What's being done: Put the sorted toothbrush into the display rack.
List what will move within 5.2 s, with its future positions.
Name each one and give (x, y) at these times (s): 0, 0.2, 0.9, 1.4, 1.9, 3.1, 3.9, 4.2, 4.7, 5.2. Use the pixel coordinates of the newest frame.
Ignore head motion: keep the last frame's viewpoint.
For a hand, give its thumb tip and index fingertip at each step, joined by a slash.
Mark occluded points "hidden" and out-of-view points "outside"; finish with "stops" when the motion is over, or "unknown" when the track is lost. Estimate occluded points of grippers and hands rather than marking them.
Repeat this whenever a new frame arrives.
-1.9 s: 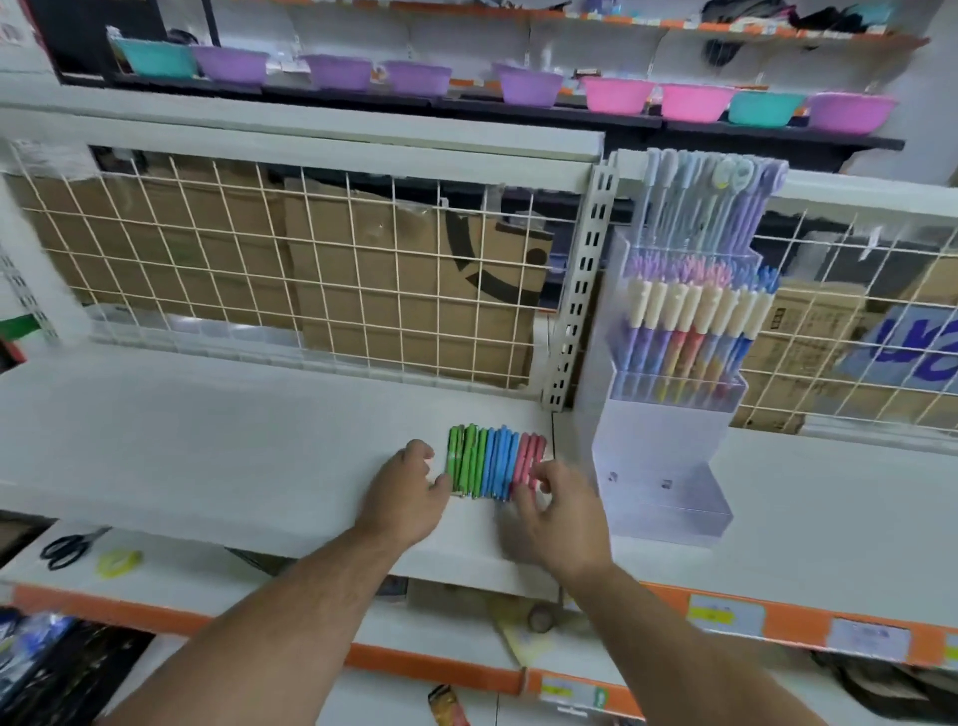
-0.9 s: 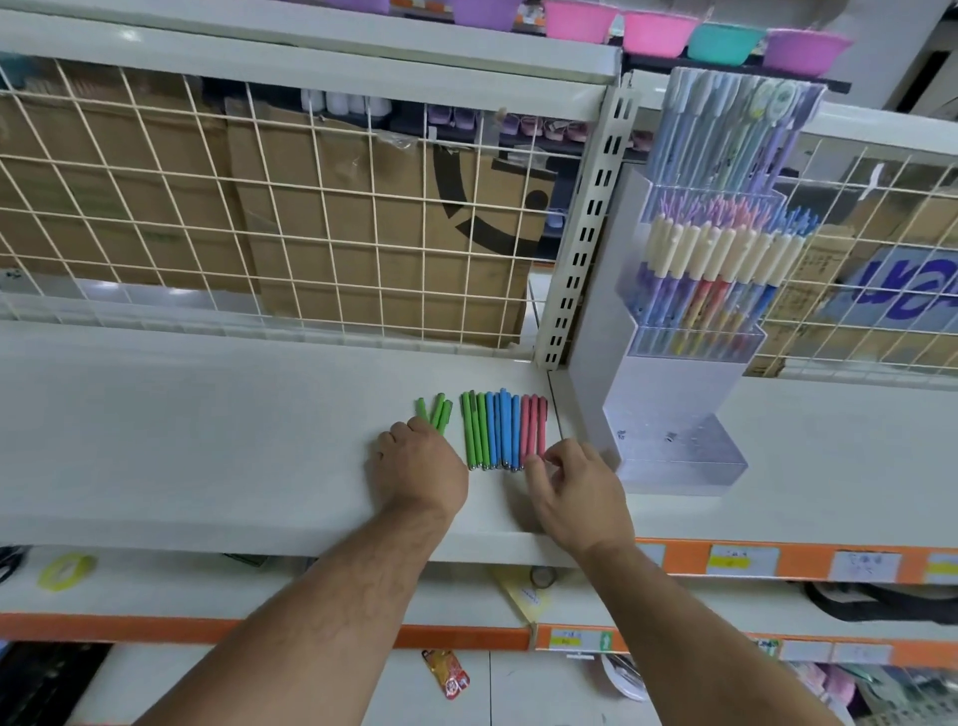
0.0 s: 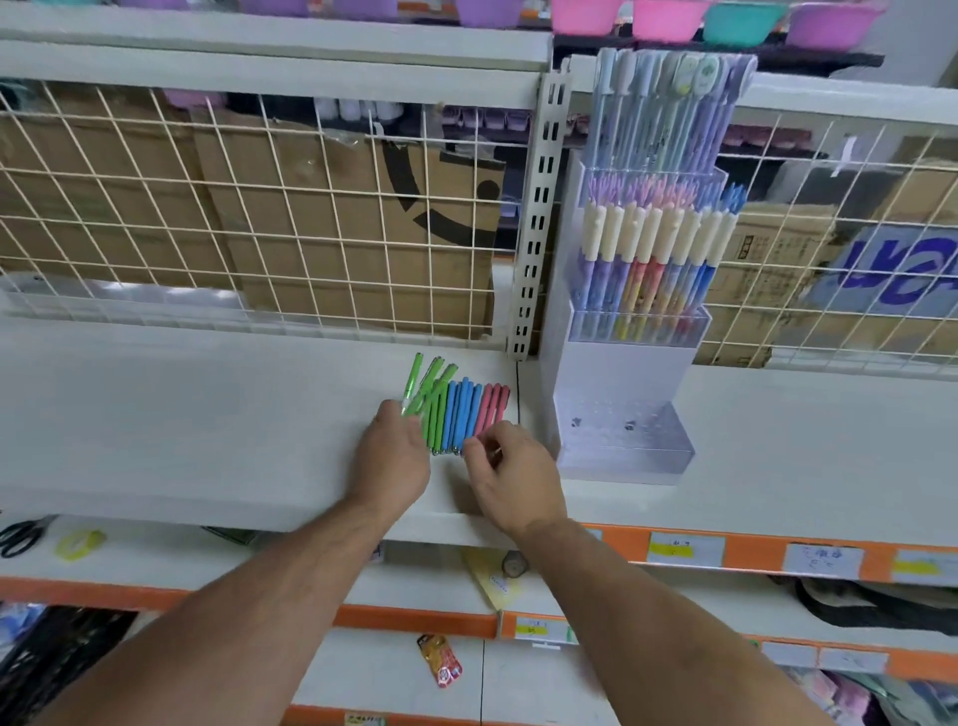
green pen-like toothbrush: (437, 388) (497, 387) (606, 372) (587, 389) (595, 390) (595, 390) (591, 376) (582, 389) (585, 387) (590, 380)
green pen-like toothbrush: (427, 383) (489, 384) (500, 392) (510, 394) (511, 394) (517, 398) (521, 399) (522, 397) (528, 396) (559, 389)
green pen-like toothbrush: (412, 382) (476, 387) (485, 391) (494, 394) (493, 393) (503, 399) (507, 399) (506, 398) (510, 399) (523, 398)
left hand: (407, 416)/(408, 423) (480, 422)/(486, 435) (511, 421)/(511, 434) (515, 423)/(518, 435) (514, 424)/(518, 430) (517, 425)/(516, 435) (519, 426)/(515, 422) (518, 426)/(515, 425) (521, 426)/(524, 435) (516, 430)/(523, 451)
right hand: (470, 437)/(477, 450) (499, 403)/(495, 417) (613, 357)/(617, 373) (590, 381)/(595, 390) (594, 389)/(603, 394) (598, 388)/(603, 397) (590, 373)/(598, 381) (583, 387)/(590, 397) (575, 391)/(588, 406) (554, 399)/(562, 407)

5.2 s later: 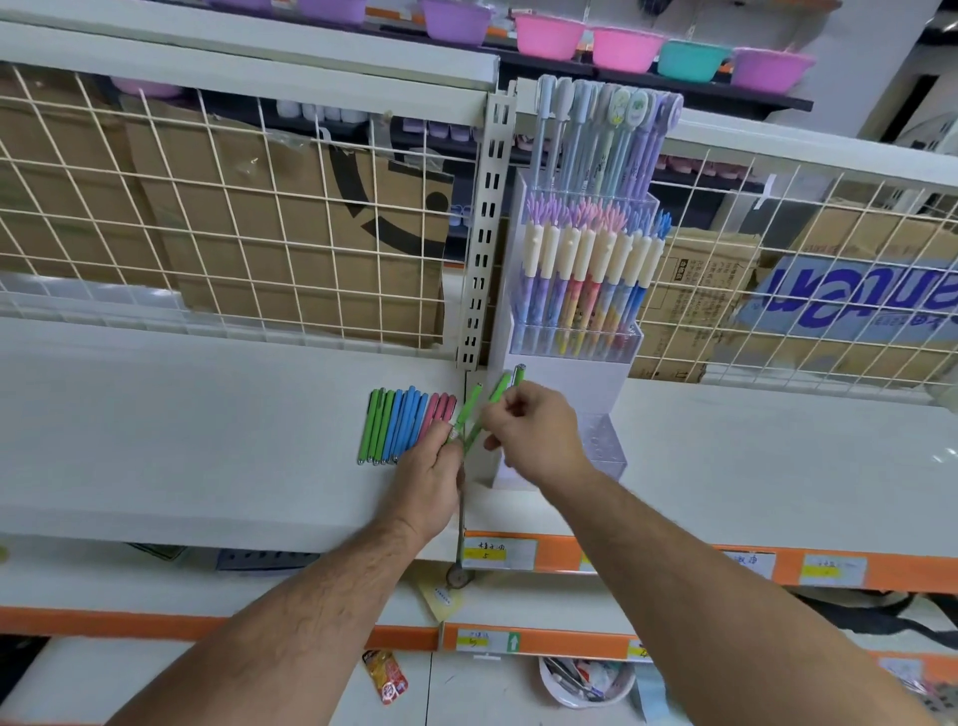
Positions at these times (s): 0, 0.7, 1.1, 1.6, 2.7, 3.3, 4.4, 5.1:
green pen-like toothbrush: (493, 401) (518, 407) stops
green pen-like toothbrush: (467, 409) (461, 410) (462, 410) (466, 416) (528, 398) (516, 423) stops
green pen-like toothbrush: (383, 425) (383, 425) (383, 425) (383, 425) (383, 425) (383, 425) (383, 425) (371, 407)
green pen-like toothbrush: (374, 425) (374, 425) (374, 425) (374, 425) (374, 425) (374, 425) (374, 425) (358, 403)
green pen-like toothbrush: (367, 425) (367, 425) (367, 425) (367, 425) (367, 425) (367, 425) (367, 425) (349, 400)
left hand: (454, 441)/(460, 462) (453, 438)/(457, 459) (453, 438)/(458, 458) (459, 446)/(456, 463) (423, 468)/(414, 447) (425, 471)/(419, 446) (398, 455)/(381, 427) (357, 436)/(344, 415)
right hand: (490, 411)/(497, 419) (525, 402)/(526, 411) (519, 409)/(519, 419) (507, 422)/(509, 440) (535, 388)/(541, 401) (525, 411)/(526, 425) (463, 483)/(467, 491) (419, 454)/(428, 465)

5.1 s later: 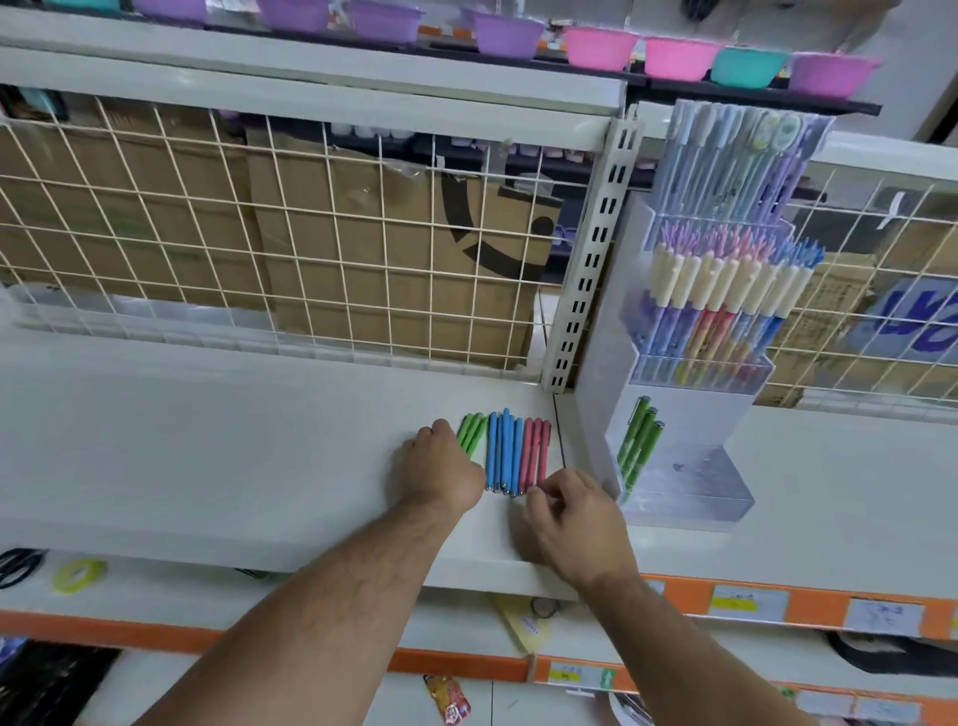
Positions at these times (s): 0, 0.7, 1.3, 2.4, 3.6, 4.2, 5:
green pen-like toothbrush: (477, 434) (477, 412) (621, 444) (742, 438) (663, 436) stops
green pen-like toothbrush: (470, 431) (469, 414) (637, 462) (656, 468) (640, 459) (635, 468) (772, 465)
green pen-like toothbrush: (463, 428) (543, 457) (644, 494) (689, 479) (677, 466) (672, 479) (712, 500)
left hand: (463, 463)/(447, 441) (446, 454)/(442, 435) (555, 483)/(568, 478) (586, 463)/(584, 477) (592, 470)/(576, 478) (579, 484)/(590, 488) (602, 477)/(599, 498)
right hand: (536, 485)/(542, 496) (533, 484)/(543, 503) (572, 448)/(588, 467) (708, 421)/(715, 431) (651, 433)/(653, 439) (674, 460)/(674, 471) (723, 428)/(716, 441)

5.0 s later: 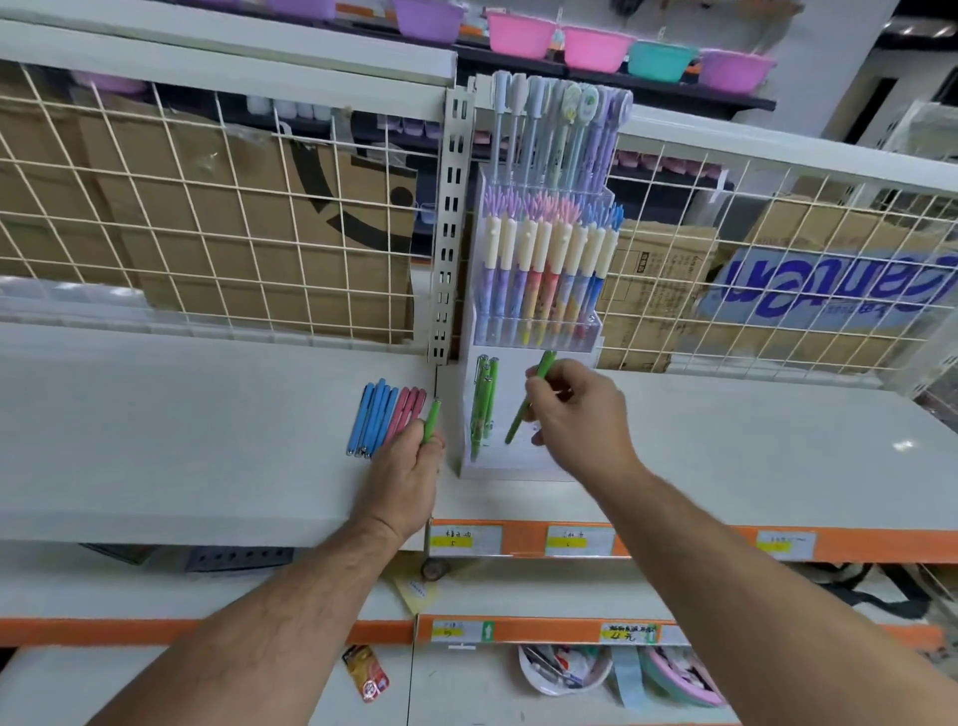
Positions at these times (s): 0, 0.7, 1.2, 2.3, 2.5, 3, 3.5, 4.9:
green pen-like toothbrush: (528, 397) (504, 382) (496, 396) (494, 391) (494, 391) (494, 391) hidden hidden
green pen-like toothbrush: (431, 419) (436, 420) (437, 420) (459, 432) (469, 422) (513, 390) (496, 418) (494, 415)
left hand: (438, 432)/(441, 453) (440, 431)/(436, 452) (439, 432)/(438, 455) (453, 448)/(454, 464) (467, 458)/(469, 460) (436, 476)/(433, 446) (436, 477)/(433, 454) (436, 479)/(430, 460)
right hand: (538, 378)/(528, 390) (510, 372)/(507, 380) (503, 393)/(509, 390) (454, 444)/(457, 448) (463, 439)/(468, 446) (518, 376)/(527, 386) (496, 406)/(503, 407) (495, 448)/(496, 458)

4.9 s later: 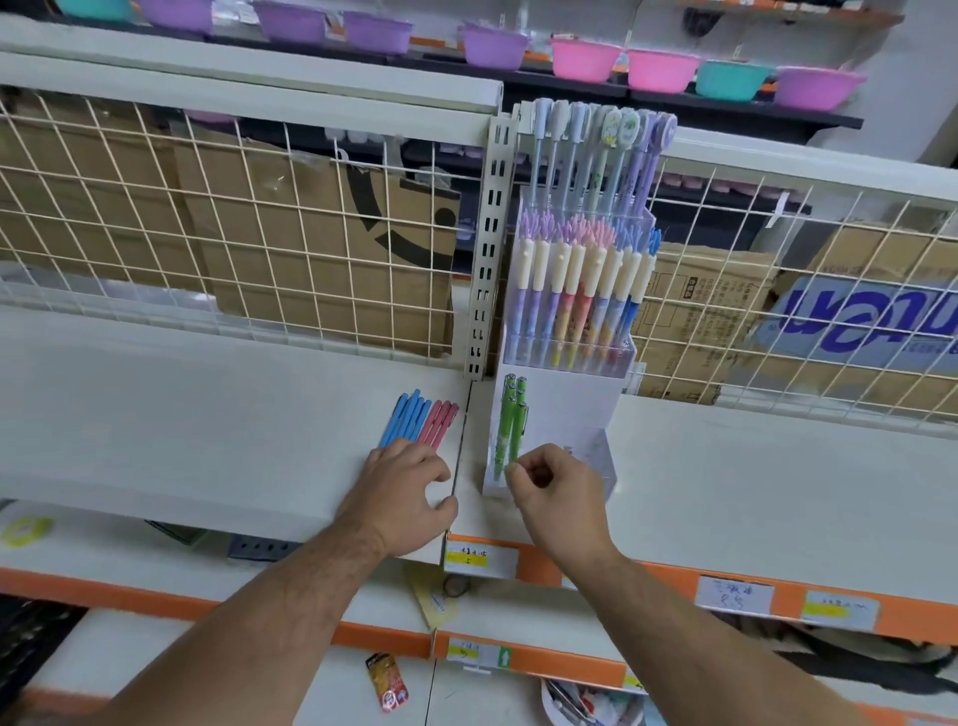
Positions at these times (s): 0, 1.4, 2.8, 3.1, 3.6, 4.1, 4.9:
blue pen-like toothbrush: (412, 419) (403, 407) (434, 415) (483, 429) (528, 449) (573, 412) (533, 413)
blue pen-like toothbrush: (406, 416) (400, 403) (433, 412) (477, 423) (507, 446) (451, 422) (466, 418)
blue pen-like toothbrush: (394, 419) (395, 409) (427, 407) (464, 431) (492, 453) (455, 410) (454, 419)
left hand: (456, 493)/(452, 473) (382, 431)/(372, 428) (425, 438)/(446, 432) (474, 488)/(490, 493) (512, 494)/(525, 510) (463, 438)/(471, 461) (465, 442)/(472, 459)
right hand: (516, 468)/(515, 478) (416, 467)/(419, 487) (424, 424)/(423, 441) (472, 433)/(485, 459) (515, 461)/(517, 475) (579, 391)/(576, 401) (536, 400)/(538, 409)

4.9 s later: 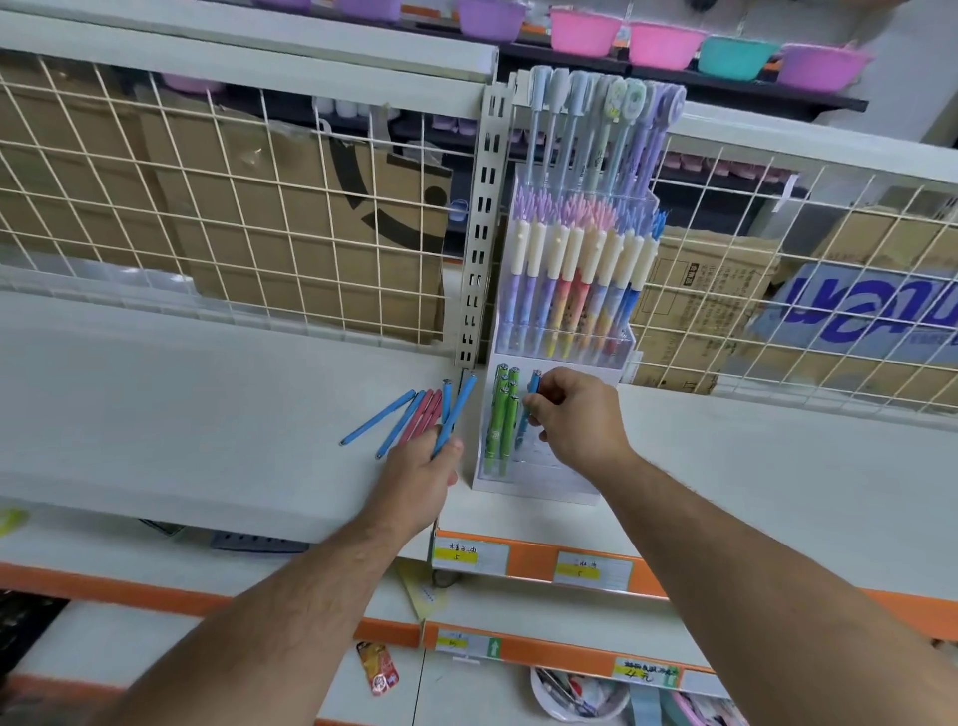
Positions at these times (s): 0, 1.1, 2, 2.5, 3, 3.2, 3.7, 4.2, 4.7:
blue pen-like toothbrush: (457, 410) (471, 430) (550, 401) (532, 416) (528, 420) (528, 421) (533, 414) stops
blue pen-like toothbrush: (445, 412) (456, 419) (454, 421) (455, 420) (456, 421) (454, 424) (501, 445) (548, 404) (532, 428)
left hand: (455, 436)/(463, 453) (454, 452)/(449, 476) (462, 446)/(457, 472) (461, 446)/(457, 472) (461, 449)/(456, 475) (458, 454)/(454, 480) (500, 478)/(502, 490) (429, 478)/(422, 448) (430, 479)/(425, 444)
right hand: (530, 392)/(532, 401) (502, 452)/(506, 461) (556, 378)/(558, 395) (531, 401)/(536, 413) (529, 409)/(532, 415) (535, 416)/(538, 425) (499, 448)/(501, 461) (550, 390)/(559, 404) (534, 414)/(542, 425)

